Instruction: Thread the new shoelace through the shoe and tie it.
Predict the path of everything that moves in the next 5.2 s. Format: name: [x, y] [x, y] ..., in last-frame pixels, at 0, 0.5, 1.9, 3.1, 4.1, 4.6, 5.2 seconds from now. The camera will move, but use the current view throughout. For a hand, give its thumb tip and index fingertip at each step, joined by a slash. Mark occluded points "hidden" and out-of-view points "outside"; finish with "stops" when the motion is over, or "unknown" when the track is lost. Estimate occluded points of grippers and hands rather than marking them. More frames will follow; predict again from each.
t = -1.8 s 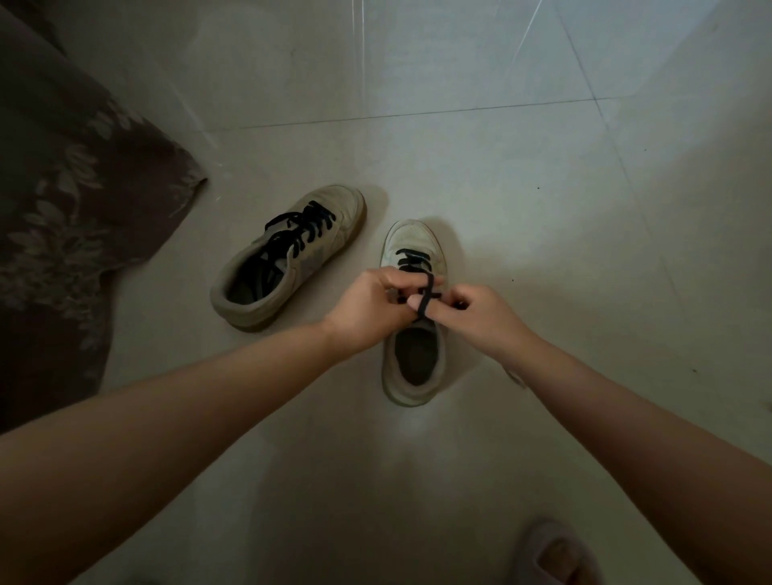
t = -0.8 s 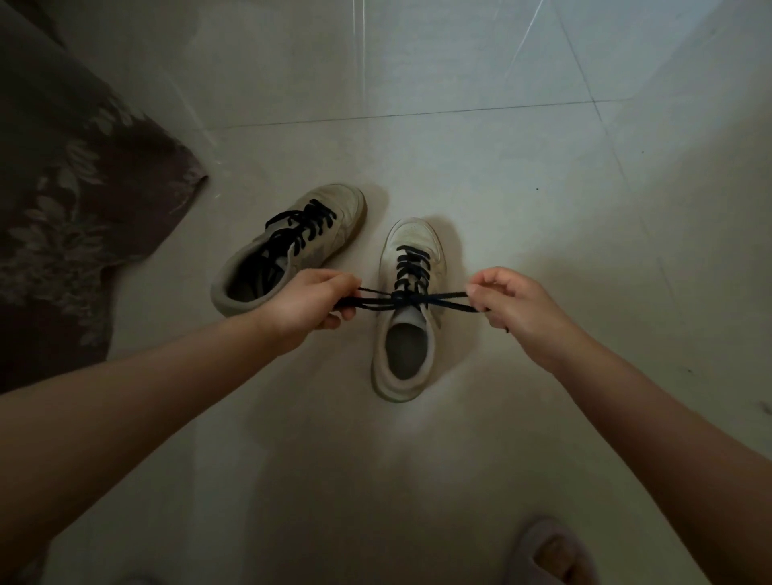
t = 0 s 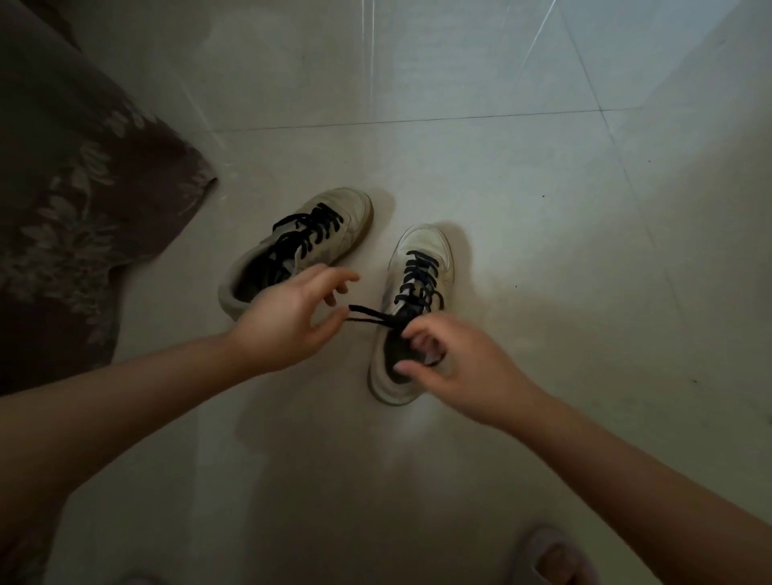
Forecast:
white sneaker: [413, 308] [438, 289] [467, 288] stops
white sneaker: [298, 253] [307, 285] [322, 361] stops
black shoelace: [306, 232] [306, 232] [342, 321] [345, 335] [339, 340] [342, 342] [349, 341]
left hand: [349, 303]/[356, 277] [335, 359]/[315, 351] [356, 339]/[331, 290] [333, 311]/[339, 305] [326, 310]/[334, 309] [343, 315]/[350, 309] [354, 299]/[350, 297]
right hand: [395, 366]/[401, 339] [426, 386]/[430, 353] [355, 293]/[358, 296] [371, 304]/[366, 305] [353, 316]/[358, 316] [367, 305]/[366, 312] [364, 324]/[375, 322]

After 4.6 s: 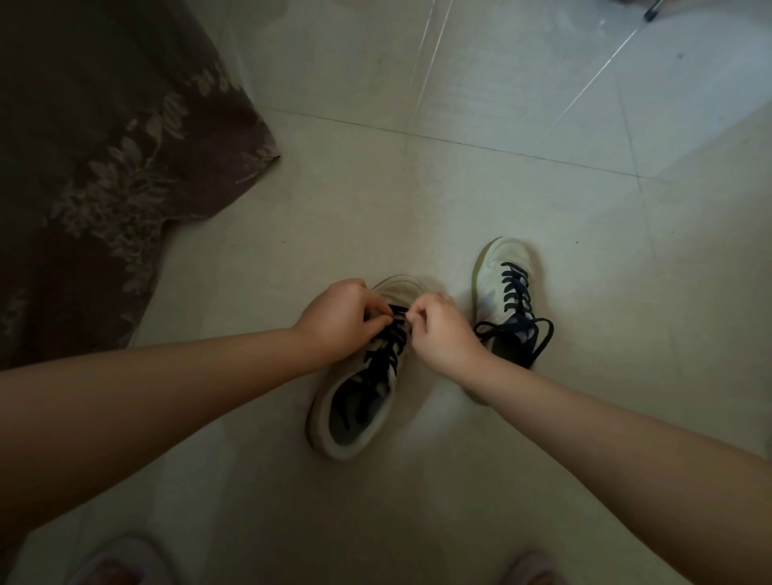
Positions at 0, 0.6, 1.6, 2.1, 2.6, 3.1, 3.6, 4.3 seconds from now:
left hand: [389, 315]/[394, 310] [401, 302]/[394, 299] [374, 319]/[373, 316] [383, 325]/[384, 320] [362, 314]/[360, 316] [371, 307]/[365, 312] [367, 314]/[368, 320] [377, 345]/[374, 343]
right hand: [412, 310]/[409, 316] [406, 328]/[415, 328] [405, 328]/[411, 325] [390, 327]/[395, 324] [404, 319]/[403, 322] [406, 333]/[412, 335] [409, 326]/[416, 333] [392, 343]/[393, 333]

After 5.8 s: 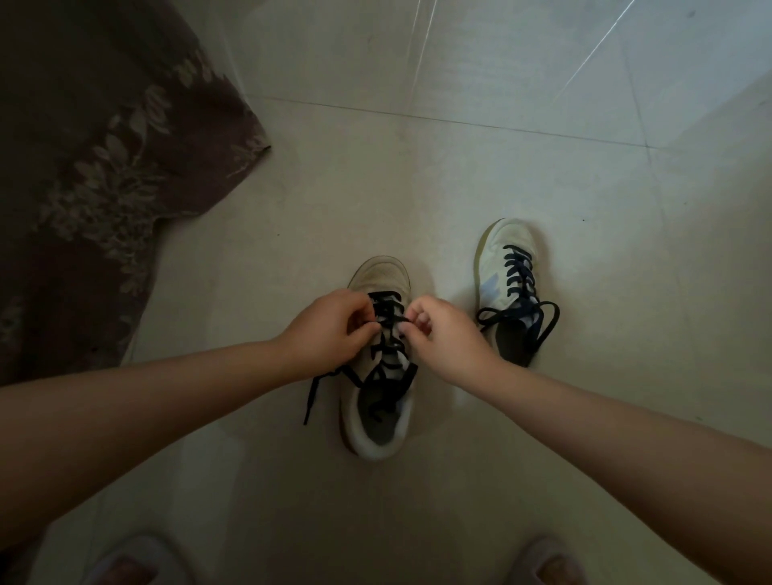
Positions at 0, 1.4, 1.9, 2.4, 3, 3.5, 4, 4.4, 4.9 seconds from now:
white sneaker: [378, 356] [380, 360] [379, 362] [382, 362] [379, 357] [394, 351] [395, 351] [388, 352] [389, 352]
left hand: [378, 325]/[368, 326] [377, 317]/[366, 323] [390, 315]/[390, 312] [392, 308]/[391, 306] [375, 320]/[400, 301] [397, 341]/[381, 324] [400, 346]/[386, 334] [385, 334]/[381, 340] [394, 325]/[390, 335]
right hand: [396, 323]/[404, 321] [415, 317]/[415, 344] [394, 312]/[416, 315] [398, 308]/[406, 312] [405, 305]/[414, 311] [403, 320]/[417, 322] [402, 328]/[407, 334] [413, 330]/[413, 334] [397, 333]/[406, 323]

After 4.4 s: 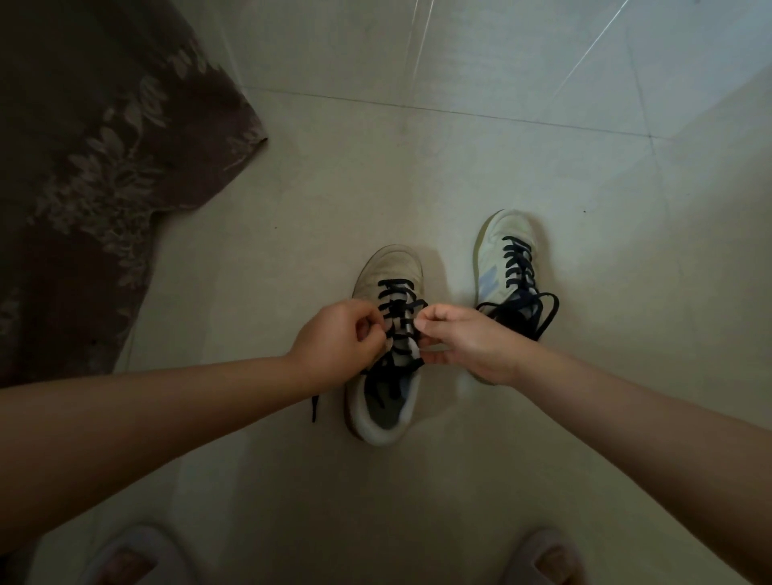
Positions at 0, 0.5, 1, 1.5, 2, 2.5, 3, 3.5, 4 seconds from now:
white sneaker: [386, 344] [386, 344] [382, 345] [384, 337] [385, 334] [385, 336] [387, 333] [387, 320] [391, 323]
black shoelace: [398, 322] [395, 327] [393, 325] [391, 317] [388, 313] [390, 314] [393, 308] stops
left hand: [383, 326]/[378, 332] [392, 317]/[387, 327] [375, 321]/[367, 327] [362, 305]/[359, 320] [361, 300]/[353, 310] [375, 311]/[359, 309] [391, 330]/[383, 328] [369, 304]/[368, 312] [369, 306]/[377, 311]
right hand: [410, 322]/[410, 326] [394, 325]/[404, 315] [401, 325]/[406, 321] [411, 319]/[416, 324] [421, 308]/[425, 313] [404, 311]/[419, 311] [412, 343]/[414, 327] [419, 304]/[425, 311] [421, 302]/[432, 314]

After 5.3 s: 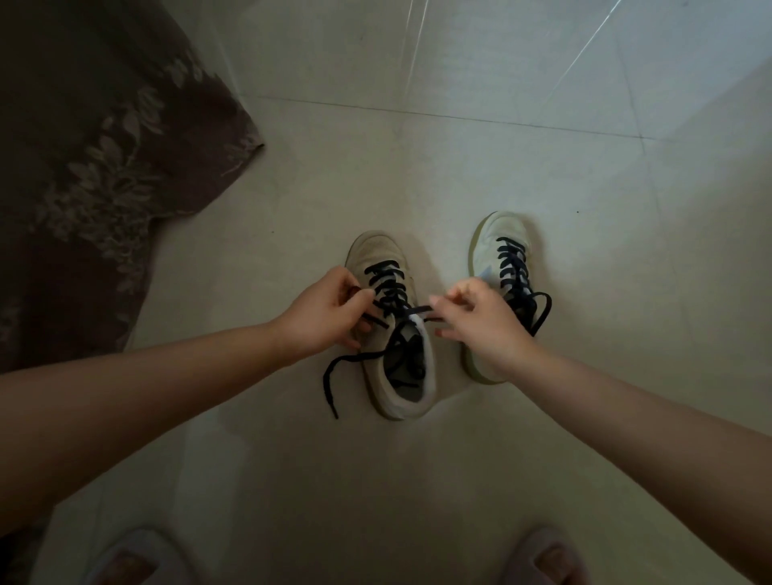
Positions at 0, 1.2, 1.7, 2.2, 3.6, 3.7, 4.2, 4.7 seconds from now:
white sneaker: [391, 324] [382, 319] [388, 312] [385, 312] [382, 298] [383, 297] [391, 303] [389, 303]
black shoelace: [391, 305] [390, 299] [390, 291] [394, 294] [390, 280] [390, 280] [403, 283] [402, 285]
left hand: [374, 291]/[364, 297] [384, 341]/[376, 287] [398, 322]/[377, 263] [386, 319]/[365, 335] [376, 301]/[356, 302] [378, 301]/[356, 301] [388, 306]/[399, 292] [386, 299]/[404, 302]
right hand: [429, 295]/[437, 300] [434, 289]/[451, 334] [352, 418]/[386, 429] [400, 322]/[422, 313] [398, 349]/[399, 357] [403, 346]/[404, 355] [406, 349]/[395, 345] [402, 324]/[389, 302]

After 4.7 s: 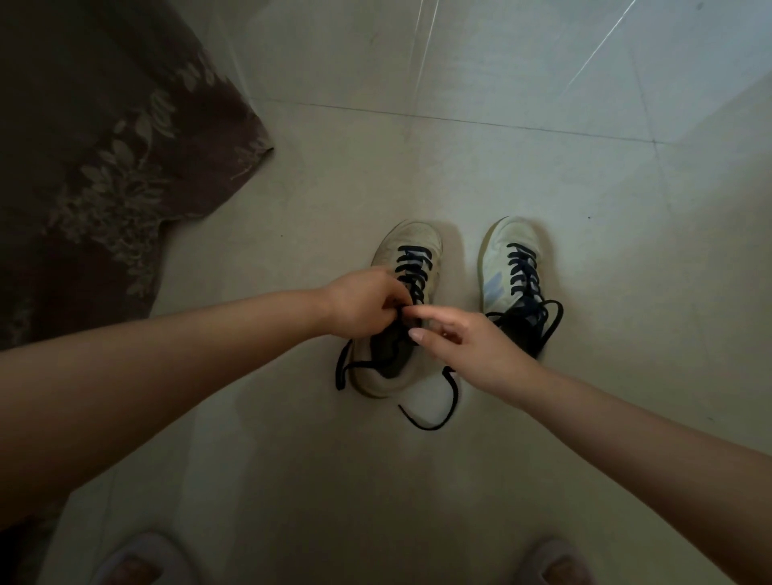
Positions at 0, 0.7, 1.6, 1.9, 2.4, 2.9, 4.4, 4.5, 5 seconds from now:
left hand: [394, 305]/[412, 308] [405, 312]/[402, 316] [414, 311]/[406, 310] [395, 300]/[389, 303] [396, 287]/[358, 301] [385, 279]/[366, 315] [403, 293]/[388, 287] [383, 272]/[363, 286] [365, 253]/[375, 270]
right hand: [411, 331]/[398, 308] [413, 300]/[403, 284] [439, 237]/[455, 280] [466, 275]/[486, 289] [456, 259]/[467, 271] [462, 293]/[464, 273] [417, 280]/[421, 288] [444, 277]/[448, 287] [461, 262]/[456, 271]

